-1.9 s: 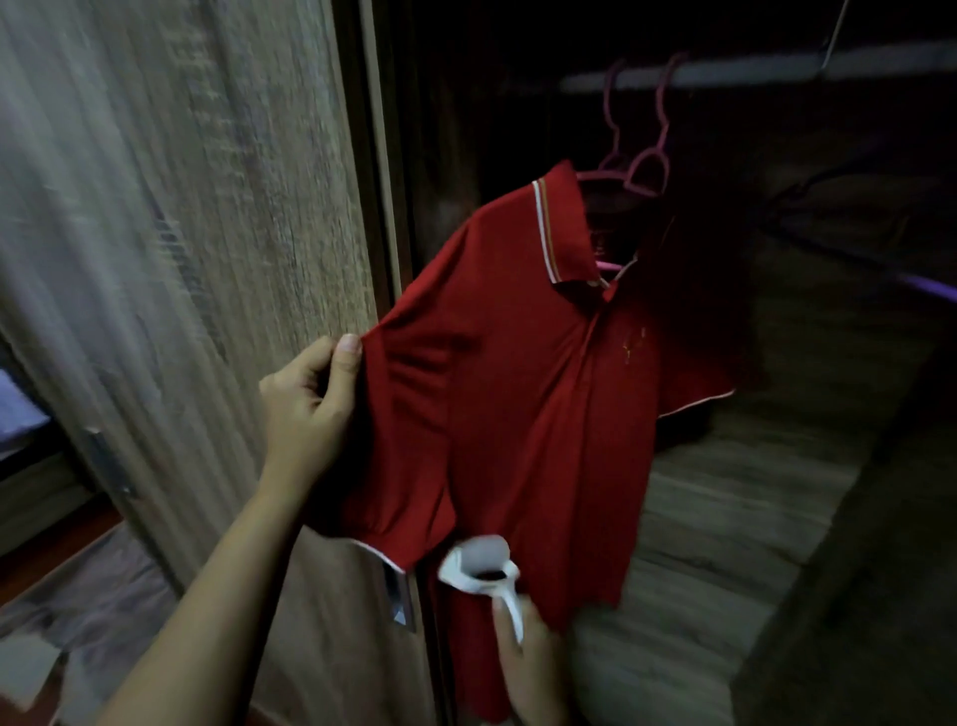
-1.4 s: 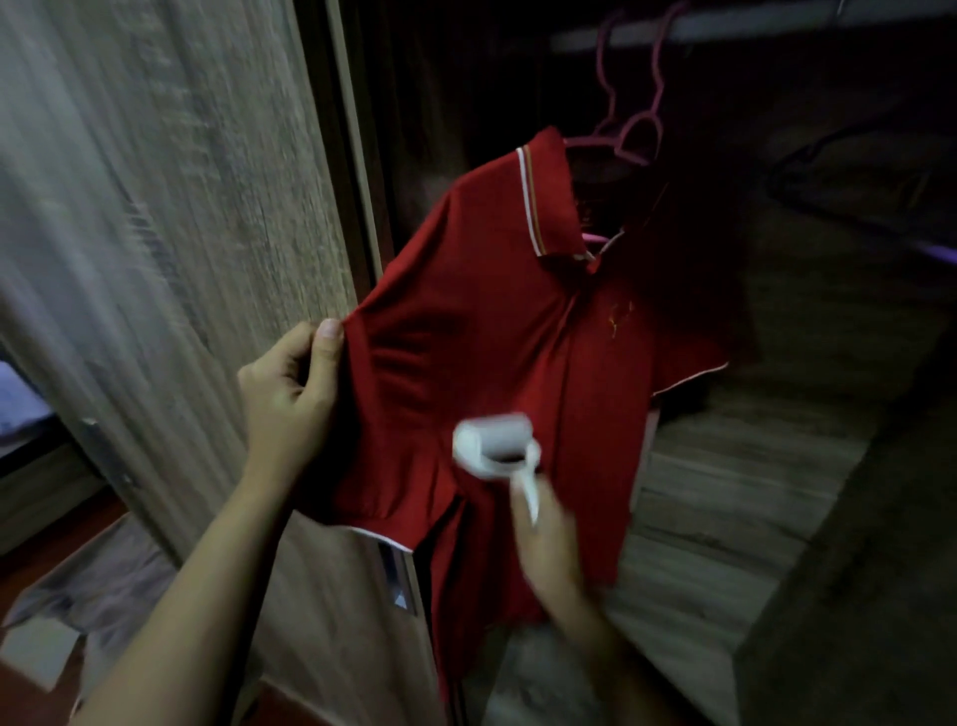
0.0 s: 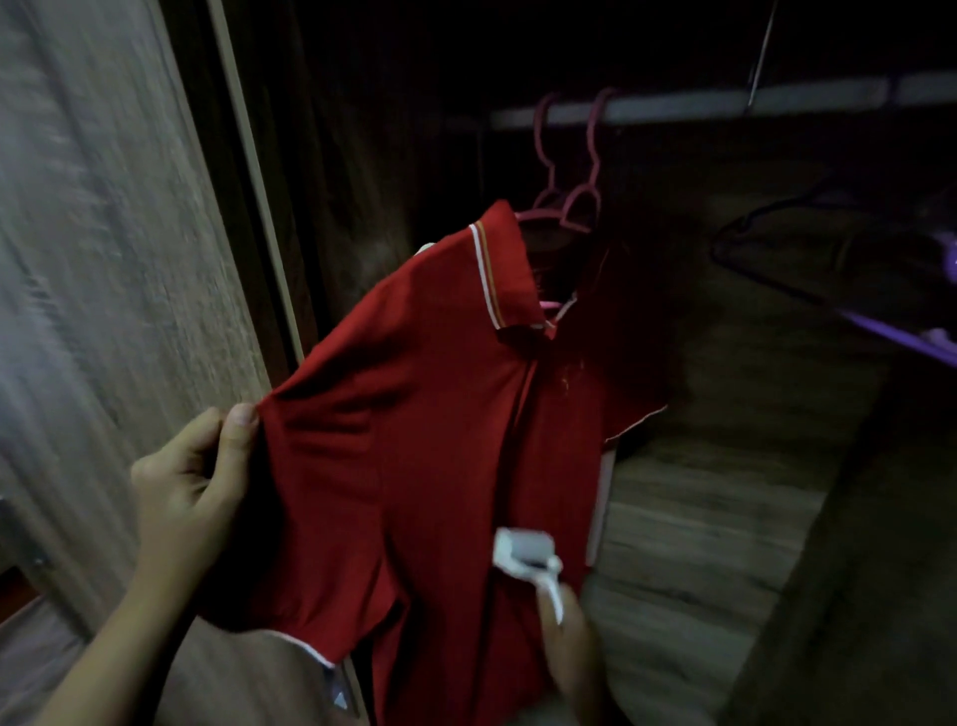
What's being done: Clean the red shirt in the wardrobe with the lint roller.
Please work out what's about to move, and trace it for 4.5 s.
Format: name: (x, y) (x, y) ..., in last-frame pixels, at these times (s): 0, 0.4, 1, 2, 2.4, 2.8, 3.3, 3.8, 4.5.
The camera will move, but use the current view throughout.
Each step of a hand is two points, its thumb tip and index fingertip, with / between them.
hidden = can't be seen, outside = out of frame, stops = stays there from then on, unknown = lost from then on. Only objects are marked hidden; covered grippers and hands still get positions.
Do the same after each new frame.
red polo shirt with white trim: hidden (461, 454) (457, 457) (467, 447) (472, 443) (471, 421) (434, 462) (442, 466) (469, 457)
white lint roller: hidden (552, 466) (543, 382) (484, 518) (461, 573) (448, 488) (418, 351) (441, 404) (426, 549)

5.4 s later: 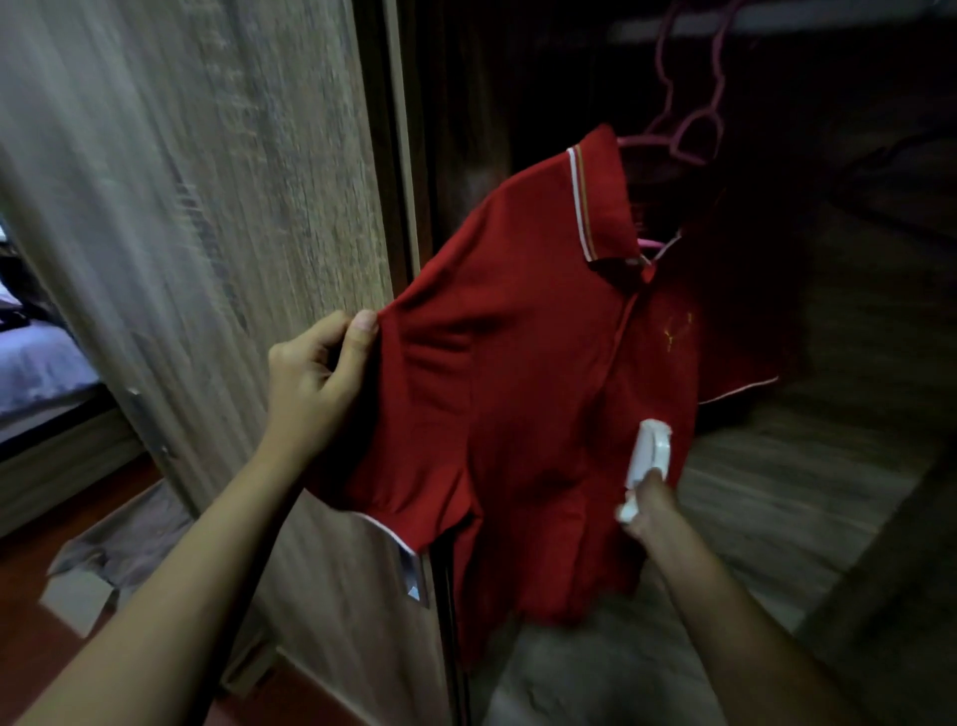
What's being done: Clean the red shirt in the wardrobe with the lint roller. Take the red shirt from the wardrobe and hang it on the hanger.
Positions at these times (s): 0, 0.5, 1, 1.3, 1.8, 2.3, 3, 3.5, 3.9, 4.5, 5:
red polo shirt with white trim: (553, 389) (604, 410) (682, 436) (732, 186) stops
white lint roller: (649, 457) (723, 494) outside hidden hidden hidden hidden hidden hidden hidden hidden
left hand: (364, 314)/(350, 367) (535, 489)/(506, 489) outside/(723, 723) outside unknown
right hand: (646, 473)/(621, 484) (744, 517)/(711, 541) outside unknown

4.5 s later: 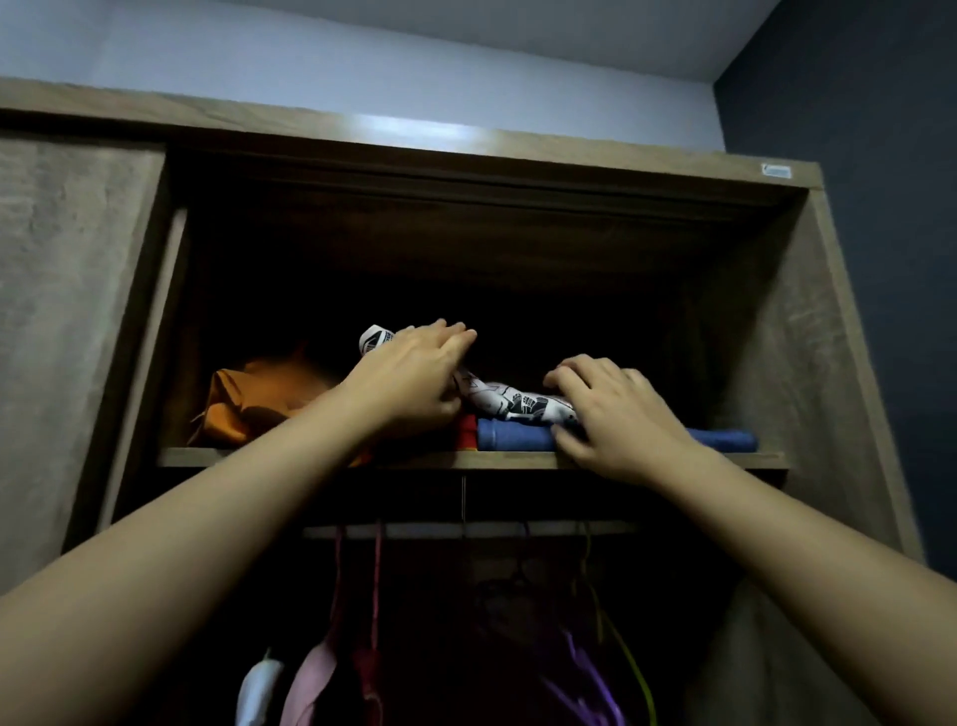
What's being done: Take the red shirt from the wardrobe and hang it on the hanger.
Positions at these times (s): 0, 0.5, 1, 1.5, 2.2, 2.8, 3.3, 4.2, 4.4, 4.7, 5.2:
black and white patterned folded garment: (493, 395) (506, 371) (626, 403) (618, 412) (636, 415) stops
red polo shirt with yellow collar stripe: (461, 433) (461, 433) (461, 433) (461, 433) (443, 410) (445, 405) (447, 377) (338, 410) (333, 415) (333, 417) (384, 237)
orange t-shirt: (262, 401) (262, 401) (262, 401) (262, 401) (262, 401) (262, 401) (262, 401) (262, 401) (262, 401) (290, 501) (305, 488)
left hand: (460, 390)/(473, 319) (453, 360)/(449, 346) (571, 400)/(578, 393) (523, 415)/(586, 402) (405, 406)/(434, 374) (438, 393)/(431, 391) (430, 343)/(426, 339) (371, 358)/(392, 348) (313, 355)/(339, 305) (261, 469)/(289, 383) (265, 472)/(292, 384)
right hand: (551, 425)/(544, 377) (539, 413)/(528, 371) (689, 391)/(662, 372) (691, 440)/(653, 405) (516, 479)/(495, 393) (524, 476)/(497, 391) (521, 477)/(500, 393) (352, 468)/(401, 286) (351, 468)/(364, 326) (374, 386)/(361, 344) (461, 217)/(441, 160)

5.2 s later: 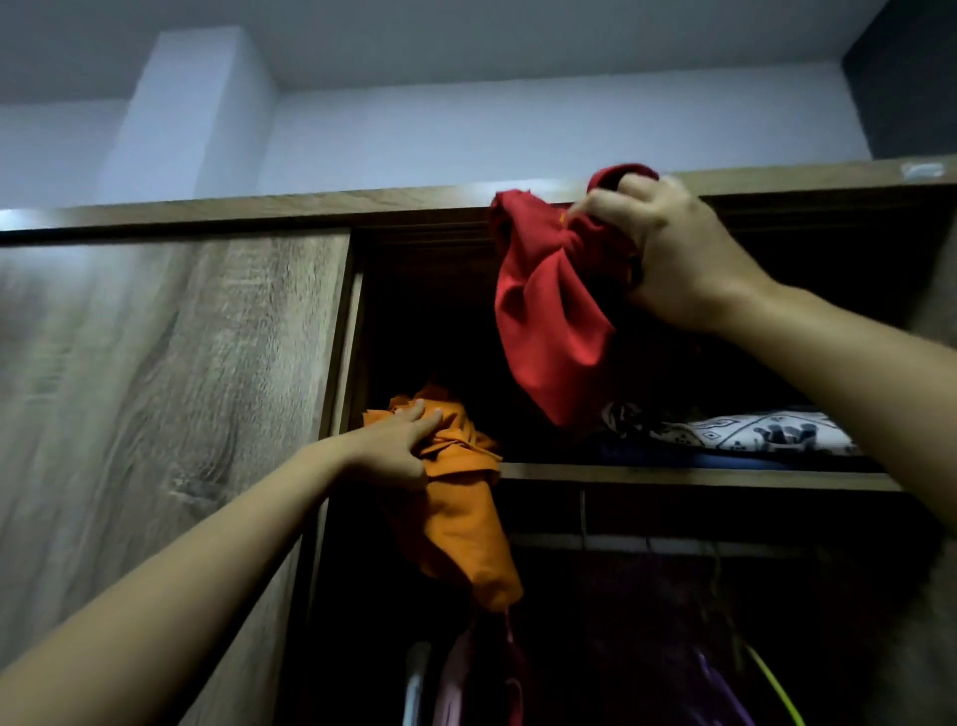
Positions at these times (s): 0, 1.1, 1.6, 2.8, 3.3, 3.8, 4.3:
red polo shirt with yellow collar stripe: (565, 307) outside outside outside outside outside outside
orange t-shirt: (453, 494) (446, 472) stops
left hand: (424, 478)/(437, 405) (432, 538)/(436, 523) (549, 530)/(557, 529) outside outside (697, 700)/(705, 719) (742, 649)/(726, 634)
right hand: (587, 261)/(568, 217) (729, 660)/(663, 566) outside outside outside outside outside

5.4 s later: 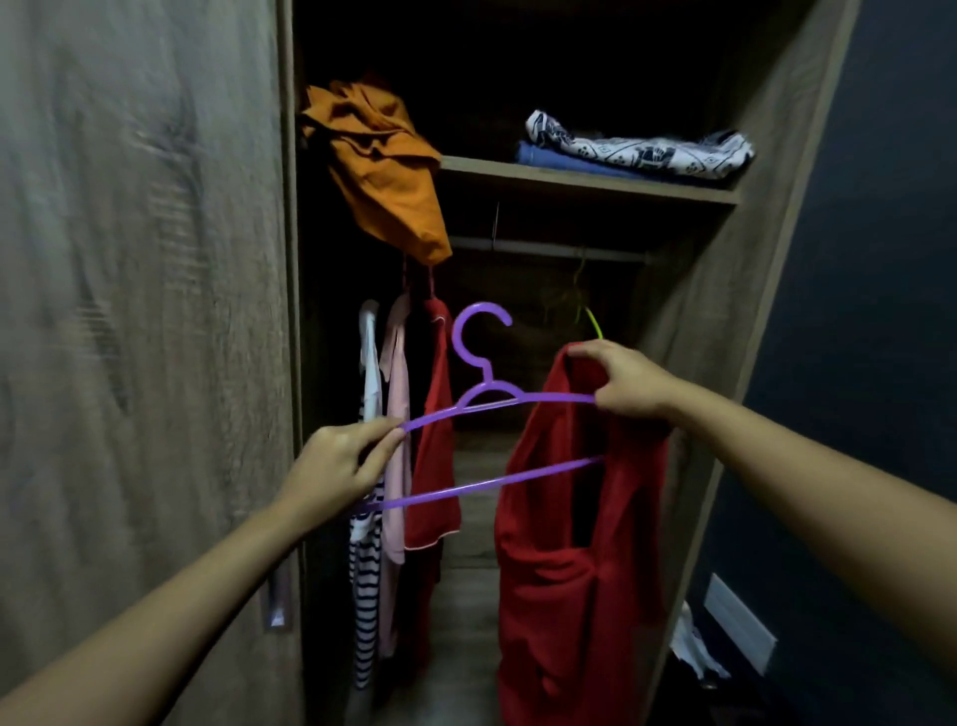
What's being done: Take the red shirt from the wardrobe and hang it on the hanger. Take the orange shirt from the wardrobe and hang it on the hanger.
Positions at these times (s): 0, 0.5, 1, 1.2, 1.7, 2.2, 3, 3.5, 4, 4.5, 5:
red polo shirt with white trim: (434, 464) (434, 464) (434, 464) (434, 464) (434, 464) (434, 464) (434, 464) (455, 417) (463, 395) (464, 388) (462, 348)
red polo shirt with yellow collar stripe: (576, 554) (607, 633) (605, 633) (565, 635) (496, 614) (479, 597) (515, 470) (556, 396) (531, 378) (541, 364) (521, 336)
purple plastic hanger: (486, 412) (497, 375) (569, 448) (543, 433) (508, 398) (496, 400) (546, 340) (541, 286) (521, 265) (521, 258) hidden
orange t-shirt: (381, 165) (381, 165) (381, 165) (381, 165) (381, 165) (381, 165) (381, 165) (381, 165) (381, 165) (381, 165) (378, 190)
left hand: (409, 433)/(405, 430) (504, 517)/(496, 477) (371, 525)/(386, 487) (441, 482)/(444, 468) (383, 427)/(372, 422) (366, 434)/(385, 419) (491, 341)/(475, 336) (464, 339)/(450, 310) (469, 334)/(444, 300) (474, 319)/(467, 288) (424, 133)/(394, 87)
right hand: (598, 398)/(567, 354) (528, 351)/(544, 340) (607, 444)/(613, 422) (568, 428)/(591, 427) (599, 395)/(593, 400) (595, 417)/(585, 427) (508, 375)/(516, 385) (538, 329)/(525, 309) (513, 304)/(504, 301) (508, 289)/(513, 277) (499, 161)/(507, 130)

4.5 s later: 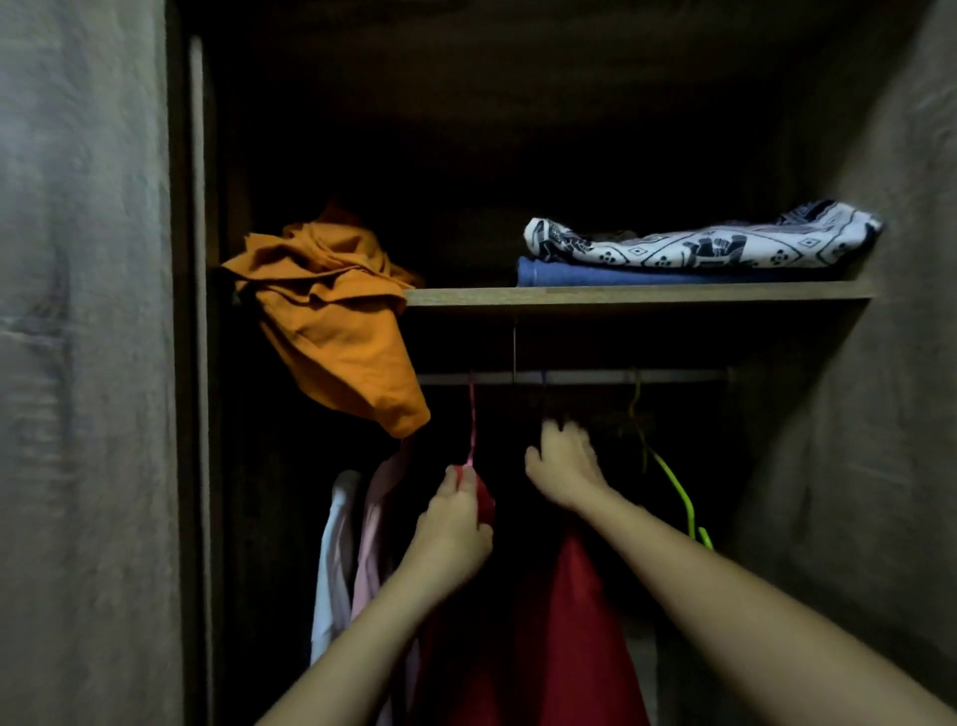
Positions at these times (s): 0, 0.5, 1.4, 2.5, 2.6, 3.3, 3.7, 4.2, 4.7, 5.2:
red polo shirt with white trim: (464, 629) (463, 548) stops
red polo shirt with yellow collar stripe: (576, 629) outside stops
purple plastic hanger: (544, 401) hidden hidden (515, 464) stops
orange t-shirt: (333, 319) (350, 329) (331, 534) outside outside outside outside outside outside outside
left hand: (479, 503)/(470, 453) (391, 266)/(359, 220) (350, 564)/(319, 450) outside outside outside outside outside outside outside
right hand: (533, 442)/(541, 422) (490, 285)/(500, 247) (380, 426)/(402, 386) (528, 668)/(485, 709) (528, 660)/(495, 714) outside/(499, 693) outside outside outside outside

